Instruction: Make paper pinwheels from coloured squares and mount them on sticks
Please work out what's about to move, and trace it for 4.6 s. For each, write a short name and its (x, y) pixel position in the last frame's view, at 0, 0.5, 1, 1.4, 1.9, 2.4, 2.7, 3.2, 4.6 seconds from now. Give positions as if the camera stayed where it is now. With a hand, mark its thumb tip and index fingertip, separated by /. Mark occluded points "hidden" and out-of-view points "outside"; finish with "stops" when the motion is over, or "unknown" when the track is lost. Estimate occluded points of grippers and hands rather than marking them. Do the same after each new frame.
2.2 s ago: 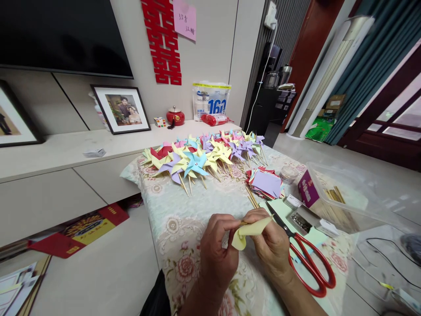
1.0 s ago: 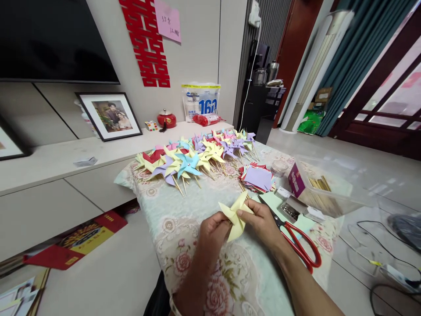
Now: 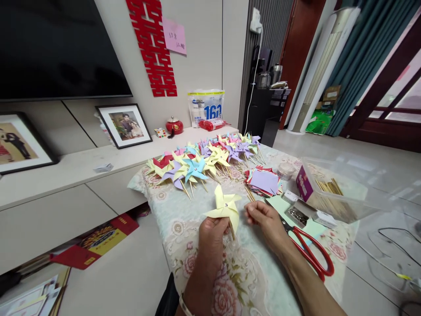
yellow paper pinwheel on a stick: (225, 207) (225, 206) (229, 208) (236, 212) (232, 210) (231, 211) (232, 212) (233, 213) (222, 162)
left hand: (231, 217)/(230, 217) (231, 216)/(232, 218) (236, 219)/(235, 218) (243, 222)/(239, 227) (240, 219)/(237, 219) (239, 219)/(237, 218) (241, 222)/(238, 216) (238, 220)/(235, 218) (229, 214)/(226, 207)
right hand: (247, 205)/(245, 210) (239, 215)/(235, 207) (249, 209)/(244, 199) (247, 211)/(241, 202) (243, 213)/(240, 208) (243, 215)/(242, 206) (237, 219)/(237, 212) (248, 213)/(245, 208) (227, 181)/(229, 185)

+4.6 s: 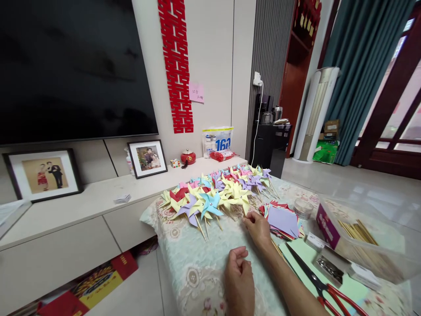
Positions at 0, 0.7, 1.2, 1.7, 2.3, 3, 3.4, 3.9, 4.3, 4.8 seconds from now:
purple paper square: (283, 219) (283, 219) (283, 219) (283, 219) (281, 218) (280, 217) (282, 213) (285, 216) (292, 218) (256, 234)
left hand: (250, 259)/(246, 251) (250, 261)/(249, 253) (250, 263)/(249, 253) (249, 263)/(251, 258) (251, 250)/(253, 245) (253, 250)/(255, 246) (254, 249)/(255, 246) (261, 246)/(259, 246) (261, 238)/(266, 242) (254, 237)/(245, 226)
right hand: (244, 218)/(247, 223) (239, 214)/(238, 216) (245, 213)/(243, 212) (250, 236)/(247, 235) (291, 224)/(287, 216) (283, 227)/(279, 217) (294, 225)/(282, 214) (304, 221)/(292, 210) (302, 223)/(294, 213) (279, 241)/(264, 235)

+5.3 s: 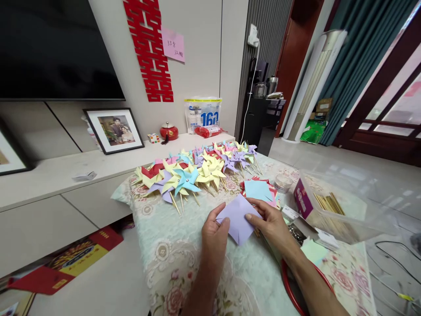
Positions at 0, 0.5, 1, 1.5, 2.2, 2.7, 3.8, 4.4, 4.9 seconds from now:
purple paper square: (239, 219) (238, 219) (220, 232) (220, 240) (222, 239) (222, 239) (219, 240) (220, 240) (220, 236)
left hand: (232, 216)/(225, 204) (230, 216)/(225, 211) (213, 231)/(210, 223) (201, 265)/(210, 242) (211, 240)/(211, 231) (211, 239)/(210, 232) (231, 274)/(228, 250) (232, 281)/(230, 255) (225, 282)/(231, 268)
right hand: (247, 211)/(245, 200) (245, 213)/(243, 201) (236, 249)/(226, 225) (230, 245)/(226, 247) (233, 239)/(225, 225) (234, 241)/(223, 226) (234, 246)/(227, 238) (232, 242)/(227, 231) (233, 241)/(228, 224)

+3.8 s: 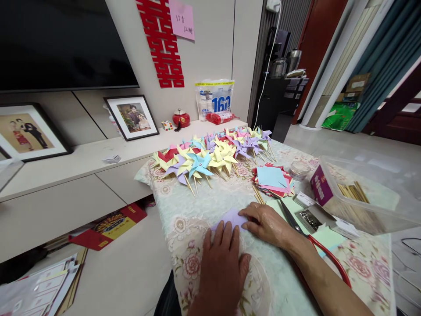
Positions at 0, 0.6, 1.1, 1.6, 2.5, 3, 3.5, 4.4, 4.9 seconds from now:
purple paper square: (231, 219) (231, 220) (232, 216) (231, 206) (235, 217) (237, 211) (239, 214) (248, 222) (249, 219)
left hand: (242, 249)/(239, 229) (242, 254)/(241, 233) (236, 254)/(242, 243) (236, 208)/(233, 205) (234, 215)/(233, 215) (239, 219)/(240, 214) unknown
right hand: (245, 226)/(238, 219) (243, 222)/(238, 212) (244, 221)/(239, 206) (242, 217)/(239, 196) (250, 217)/(240, 212) (246, 213)/(248, 220) (245, 216)/(246, 222) (246, 218)/(246, 212) (248, 214)/(253, 217)

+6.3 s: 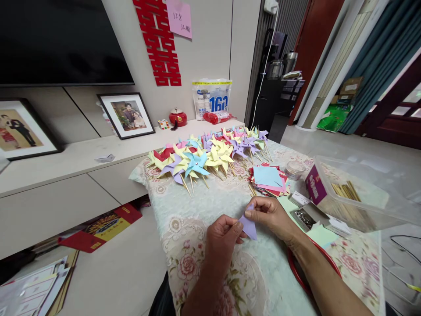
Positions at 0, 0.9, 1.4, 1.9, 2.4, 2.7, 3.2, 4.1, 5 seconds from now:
purple paper square: (248, 223) (238, 211) (235, 210) (235, 212) (237, 216) (240, 211) (240, 217) (236, 219) (243, 268)
left hand: (244, 222)/(241, 229) (237, 217)/(236, 222) (235, 218)/(232, 220) (235, 217)/(230, 215) (236, 217)/(233, 221) (230, 211)/(236, 217) (236, 216)/(231, 210) (236, 216)/(233, 218) (231, 268)/(235, 258)
right hand: (244, 215)/(249, 216) (240, 222)/(251, 225) (242, 220)/(251, 224) (243, 220)/(251, 224) (242, 221)/(247, 225) (244, 212)/(244, 216) (247, 202)/(241, 204) (241, 217)/(247, 223) (250, 274)/(238, 247)

